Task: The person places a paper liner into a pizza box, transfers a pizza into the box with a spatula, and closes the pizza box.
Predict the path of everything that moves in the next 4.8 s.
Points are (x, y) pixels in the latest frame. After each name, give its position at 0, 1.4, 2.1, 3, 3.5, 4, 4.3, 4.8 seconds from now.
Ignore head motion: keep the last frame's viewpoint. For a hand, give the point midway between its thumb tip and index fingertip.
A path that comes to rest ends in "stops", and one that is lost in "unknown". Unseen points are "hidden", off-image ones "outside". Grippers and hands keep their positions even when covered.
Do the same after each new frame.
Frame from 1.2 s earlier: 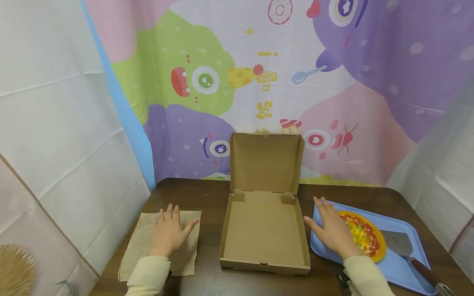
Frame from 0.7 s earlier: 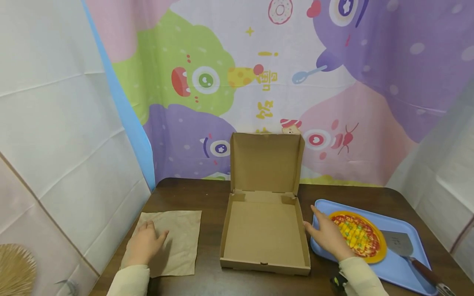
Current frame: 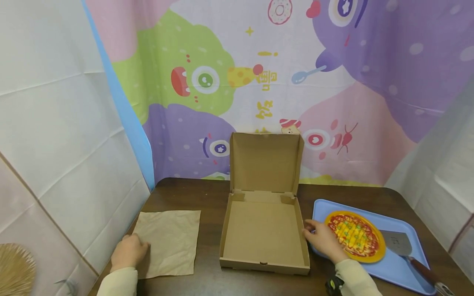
brown paper liner: (163, 243) (163, 244) (168, 236) (177, 211) (201, 199) (232, 203) (246, 208) (256, 213)
left hand: (146, 239) (130, 242) (135, 238) (146, 218) (168, 206) (196, 206) (209, 208) (220, 210)

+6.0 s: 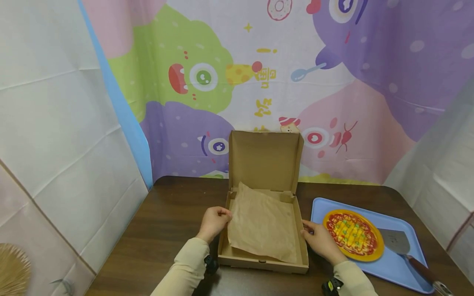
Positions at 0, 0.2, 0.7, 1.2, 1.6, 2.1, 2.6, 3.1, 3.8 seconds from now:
brown paper liner: (263, 222) (263, 223) (262, 226) (261, 227) (260, 227) (260, 231) stops
cardboard pizza box: (264, 187) (264, 187) (264, 187) (263, 196) (261, 197) stops
left hand: (229, 213) (229, 213) (228, 213) (227, 217) (225, 216) (224, 218) (231, 214) (256, 208) (298, 216)
right hand: (296, 222) (296, 222) (296, 222) (295, 222) (293, 222) (292, 222) (291, 222) (301, 217) (359, 215)

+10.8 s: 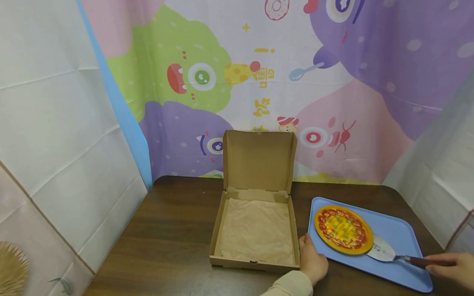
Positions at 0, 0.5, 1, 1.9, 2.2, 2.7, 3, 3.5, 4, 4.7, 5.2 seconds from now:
metal spatula with wooden handle: hidden (392, 255) (384, 251) (372, 243) (372, 244) (370, 245) (370, 244) (370, 246) (369, 246) stops

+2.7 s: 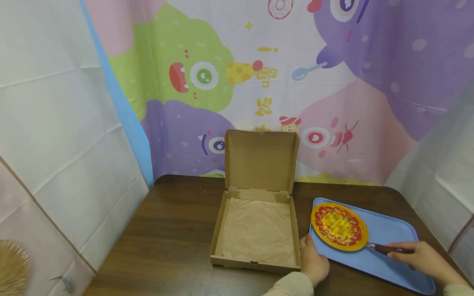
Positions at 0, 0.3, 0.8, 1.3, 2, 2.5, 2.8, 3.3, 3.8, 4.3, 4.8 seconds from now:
left hand: (309, 240) (309, 240) (309, 241) (309, 241) (309, 241) (309, 241) (310, 241) (311, 240) (315, 241) (316, 240) (319, 241)
right hand: (378, 245) (377, 246) (376, 247) (377, 249) (378, 251) (381, 252) (378, 252) (379, 252) (378, 251) (378, 252) (379, 255)

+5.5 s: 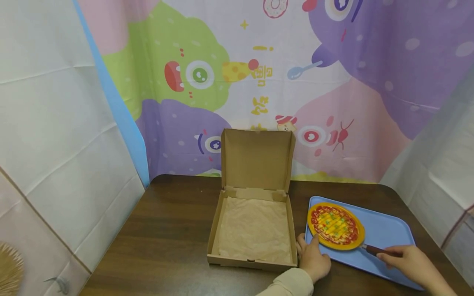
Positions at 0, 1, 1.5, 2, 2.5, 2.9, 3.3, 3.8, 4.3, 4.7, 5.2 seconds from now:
toy pizza: (336, 226) (337, 223) (338, 219) (337, 223) (335, 220) (332, 217) (332, 216) (332, 218) (334, 224) (335, 232) (334, 232)
metal spatula with wooden handle: (364, 246) (365, 246) (366, 242) (364, 245) (362, 240) (358, 237) (358, 237) (359, 239) (364, 245) (366, 252) (365, 252)
blue plastic tray: (367, 240) (367, 240) (367, 240) (367, 240) (367, 240) (363, 233) stops
left hand: (317, 241) (308, 236) stops
right hand: (369, 250) (370, 248) (373, 246) (370, 247) (367, 242) (363, 239) (364, 240) (366, 242) (372, 247) (374, 253) (373, 253)

